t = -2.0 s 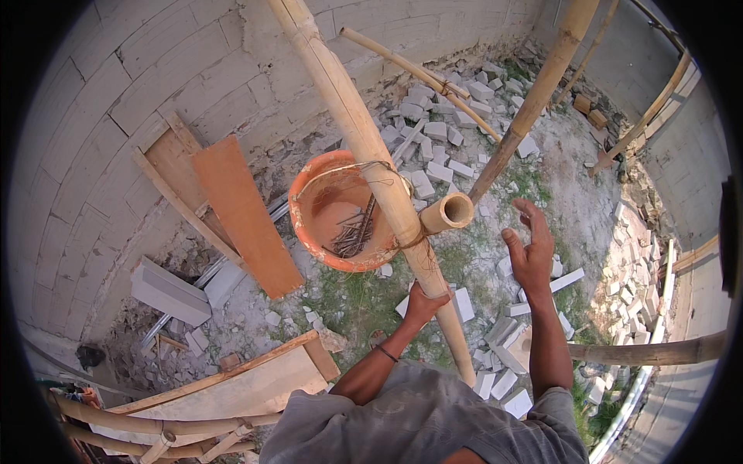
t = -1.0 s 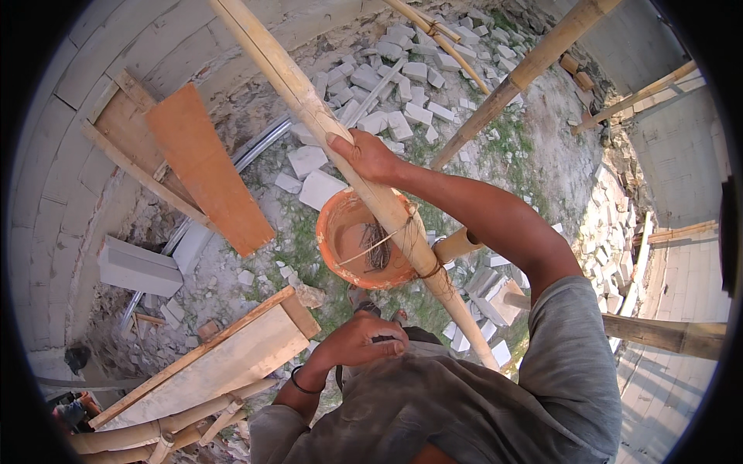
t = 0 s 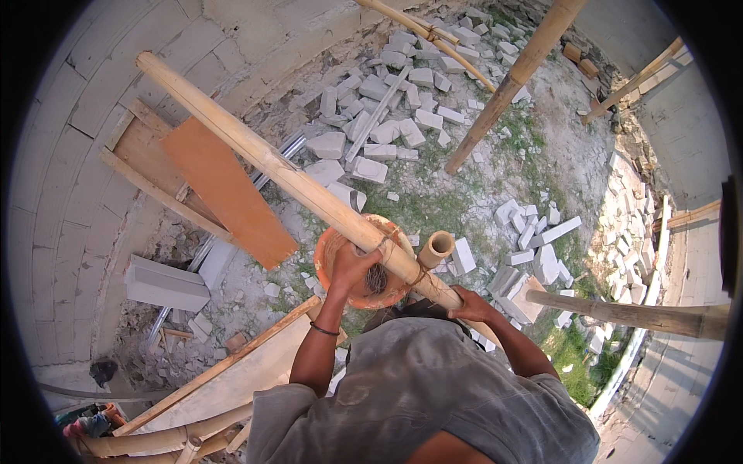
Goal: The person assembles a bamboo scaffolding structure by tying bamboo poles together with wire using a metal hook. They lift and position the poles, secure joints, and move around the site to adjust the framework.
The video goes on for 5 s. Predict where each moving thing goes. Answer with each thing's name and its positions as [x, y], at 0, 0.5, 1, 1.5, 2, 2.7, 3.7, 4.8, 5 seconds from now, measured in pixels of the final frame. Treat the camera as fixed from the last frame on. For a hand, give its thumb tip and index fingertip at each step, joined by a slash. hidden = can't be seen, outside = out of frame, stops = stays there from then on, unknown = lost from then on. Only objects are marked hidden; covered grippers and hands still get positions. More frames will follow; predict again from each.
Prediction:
long bamboo pole: [319, 200] [360, 212] [387, 219] [457, 205] [458, 110] [343, 129] [242, 306] [225, 324] [221, 304]
short bamboo pole: [432, 253] [449, 251] [526, 279] [573, 286] [508, 212] [410, 173] [333, 262] [315, 277] [309, 264]
orange bucket: [363, 262] [311, 240] [245, 159] [219, 148] [301, 239] [332, 239] [338, 242] stops
hooked metal crowbar: [351, 233] [330, 227] [241, 145] hidden hidden [314, 223] [314, 220] [338, 234] [330, 210]
left hand: [382, 250]/[374, 237] [315, 181]/[302, 191] [209, 101]/[203, 119] [179, 111]/[182, 121] [277, 215]/[278, 217] [315, 242]/[316, 242] [211, 297]/[221, 295] [228, 323]/[238, 319] [222, 300]/[232, 297]
right hand: [448, 317]/[449, 291] [474, 309]/[482, 295] [536, 328]/[544, 312] [578, 332]/[584, 313] [511, 266]/[519, 250] [413, 225]/[420, 210] [355, 215]/[359, 211] [343, 233]/[344, 235] [341, 205]/[340, 207]

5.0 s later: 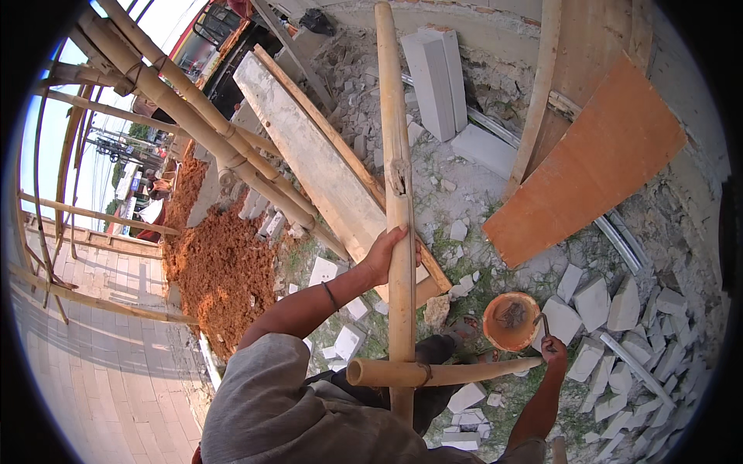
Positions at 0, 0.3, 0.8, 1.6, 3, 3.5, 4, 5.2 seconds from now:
long bamboo pole: [399, 220] [485, 218] [623, 362] hidden hidden hidden hidden hidden
short bamboo pole: [447, 374] [468, 391] outside outside hidden hidden hidden hidden
hooked metal crowbar: [546, 328] [587, 393] outside outside outside outside outside outside
left hand: [404, 225]/[414, 235] [494, 222]/[494, 224] [642, 379]/[646, 349] unknown
right hand: [551, 336]/[549, 335] [565, 414]/[565, 409] outside outside outside outside outside outside

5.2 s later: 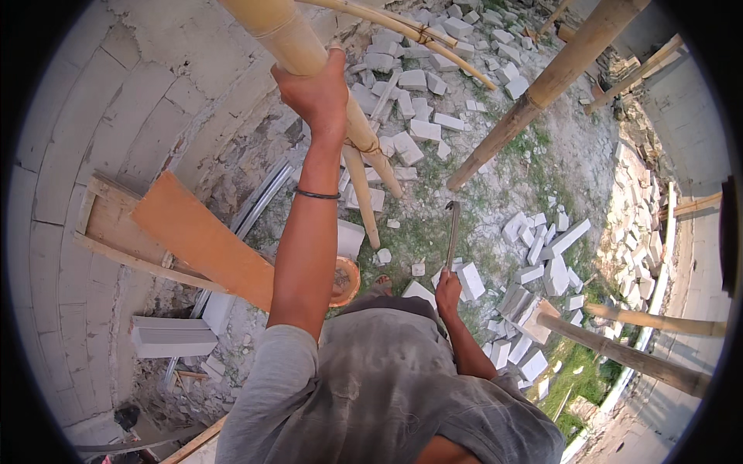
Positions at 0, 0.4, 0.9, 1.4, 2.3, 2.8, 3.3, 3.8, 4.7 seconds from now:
long bamboo pole: [308, 58] [319, 64] [315, 71] [299, 70] [287, 105] [325, 176] [338, 185] [370, 225] [346, 186]
short bamboo pole: [360, 186] [379, 186] [377, 187] [369, 189] [371, 180] [443, 186] [465, 215] [500, 233] [457, 216]
hooked metal crowbar: [452, 238] [404, 194] [405, 193] [394, 203] [474, 212] [484, 225] [488, 254] [518, 278] [490, 234]
left hand: [343, 45]/[306, 54] [337, 37]/[300, 45] [323, 39]/[290, 45] [312, 42]/[278, 52] [295, 85]/[276, 74] [342, 186]/[334, 159] [345, 168]/[334, 165] [370, 217]/[354, 202] [365, 172]/[347, 165]
right hand: [444, 256]/[442, 267] [420, 245]/[422, 248] [413, 240]/[414, 242] [404, 235]/[407, 235] [453, 244]/[444, 249] [487, 262]/[488, 272] [506, 288]/[515, 291] [554, 292]/[562, 288] [497, 272]/[501, 277]

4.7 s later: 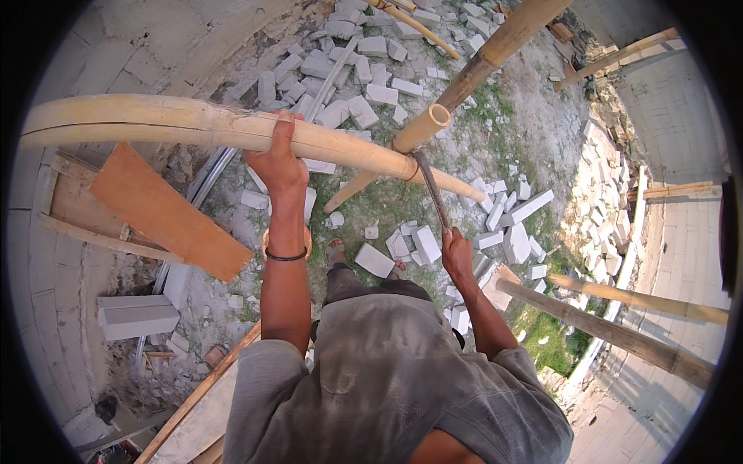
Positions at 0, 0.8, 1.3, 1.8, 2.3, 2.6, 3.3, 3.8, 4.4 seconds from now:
long bamboo pole: [267, 132] [247, 111] [213, 114] [208, 119] [241, 118] [238, 109] [211, 113] [194, 121] [183, 101]
short bamboo pole: [383, 160] [365, 173] [331, 129] [324, 135] [354, 124] [352, 117] [337, 120] [330, 122] [312, 123]
hooked metal crowbar: [434, 191] [431, 202] [393, 168] [433, 205] [400, 176] [527, 197] [424, 185] [416, 173] [396, 172]
left hand: [285, 117]/[269, 113] [270, 98]/[255, 90] [224, 90]/[207, 92] [220, 100]/[204, 99] [251, 94]/[236, 95] [254, 88]/[239, 86] [217, 85]/[205, 83] [193, 100]/[183, 95] [177, 79]/[172, 75]
right hand: [443, 231]/[448, 237] [477, 199]/[494, 190] [426, 214]/[431, 224] [441, 231]/[449, 242] [413, 214]/[419, 225] [463, 232]/[454, 231] [425, 210]/[423, 228] [410, 203]/[411, 219] [402, 212]/[401, 228]

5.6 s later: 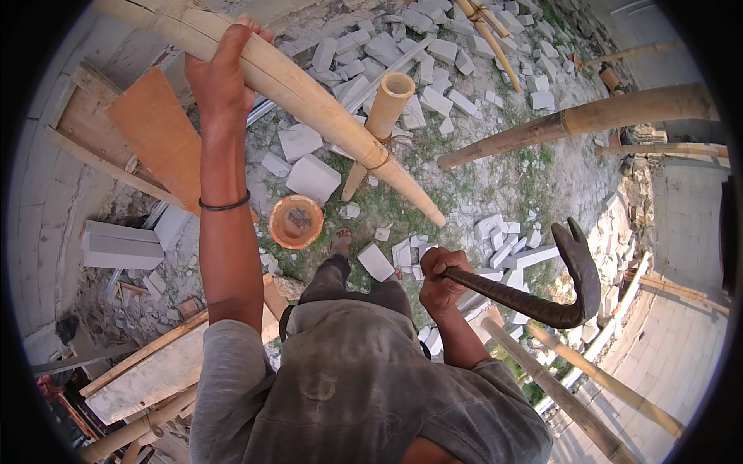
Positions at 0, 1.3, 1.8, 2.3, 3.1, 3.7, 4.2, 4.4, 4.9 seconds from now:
long bamboo pole: [238, 49] [234, 61] [241, 74] [521, 90] [401, 239] [380, 221] [380, 221] [378, 220] [376, 214]
short bamboo pole: [376, 133] [366, 148] [375, 162] [439, 181] [380, 117] [378, 148] [378, 148] [378, 148] [375, 138]
hooked metal crowbar: [528, 302] [437, 209] [448, 217] [519, 289] [377, 331] [373, 291] [402, 237] [396, 235] [386, 224]
left hand: [243, 26]/[237, 21] [284, 36]/[278, 6] [339, 50]/[302, 31] [676, 268]/[692, 237] [441, 282]/[449, 283] [379, 317]/[387, 308] [404, 237]/[404, 240] [391, 232]/[382, 236] [388, 235]/[381, 232]
right hand: [436, 260]/[422, 261] [419, 246]/[417, 256] [461, 250]/[463, 251] [489, 315]/[480, 321] [368, 356]/[371, 364] [390, 320]/[397, 315] [394, 266]/[399, 265] [397, 259]/[401, 260] [391, 237]/[392, 239]

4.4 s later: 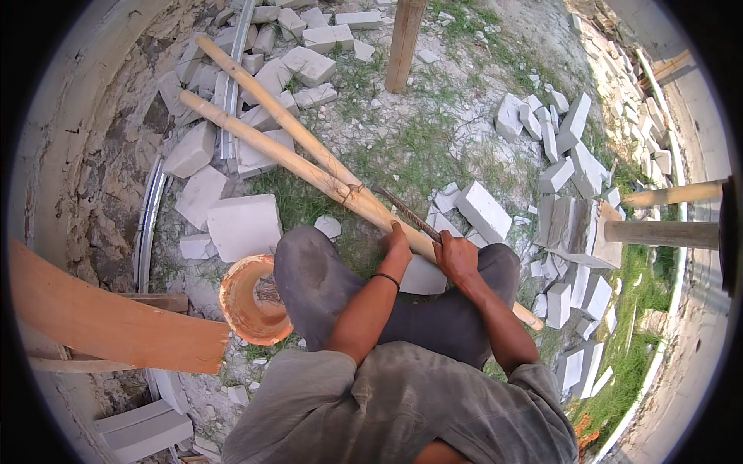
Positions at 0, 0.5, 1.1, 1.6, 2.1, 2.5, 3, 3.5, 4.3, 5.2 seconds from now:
long bamboo pole: [371, 213] [365, 210] [359, 204] [362, 201] [366, 203] [338, 211] [314, 201] [349, 184] [350, 168] [350, 168]
short bamboo pole: [296, 128] [287, 121] [286, 119] [299, 131] [294, 117] [307, 88] [288, 80] stops
hooked metal crowbar: [406, 211] [377, 206] [406, 211] [405, 202] [383, 198] [426, 170] [410, 212] [423, 197] [421, 247] outside
left hand: [400, 216]/[395, 231] [402, 224]/[391, 228] [412, 230]/[397, 230] [413, 220]/[402, 224] [409, 218]/[402, 217] [403, 232]/[386, 240] [382, 221]/[361, 236] [403, 221]/[391, 212] [337, 370]/[327, 331] outside
right hand: [436, 245]/[445, 242] [400, 220]/[405, 220] [426, 217]/[431, 219] [425, 206]/[435, 205] [404, 203]/[415, 201] [442, 190]/[445, 199] [426, 236]/[437, 232] [438, 220]/[446, 222] [439, 288]/[452, 300] [563, 6]/[569, 28]

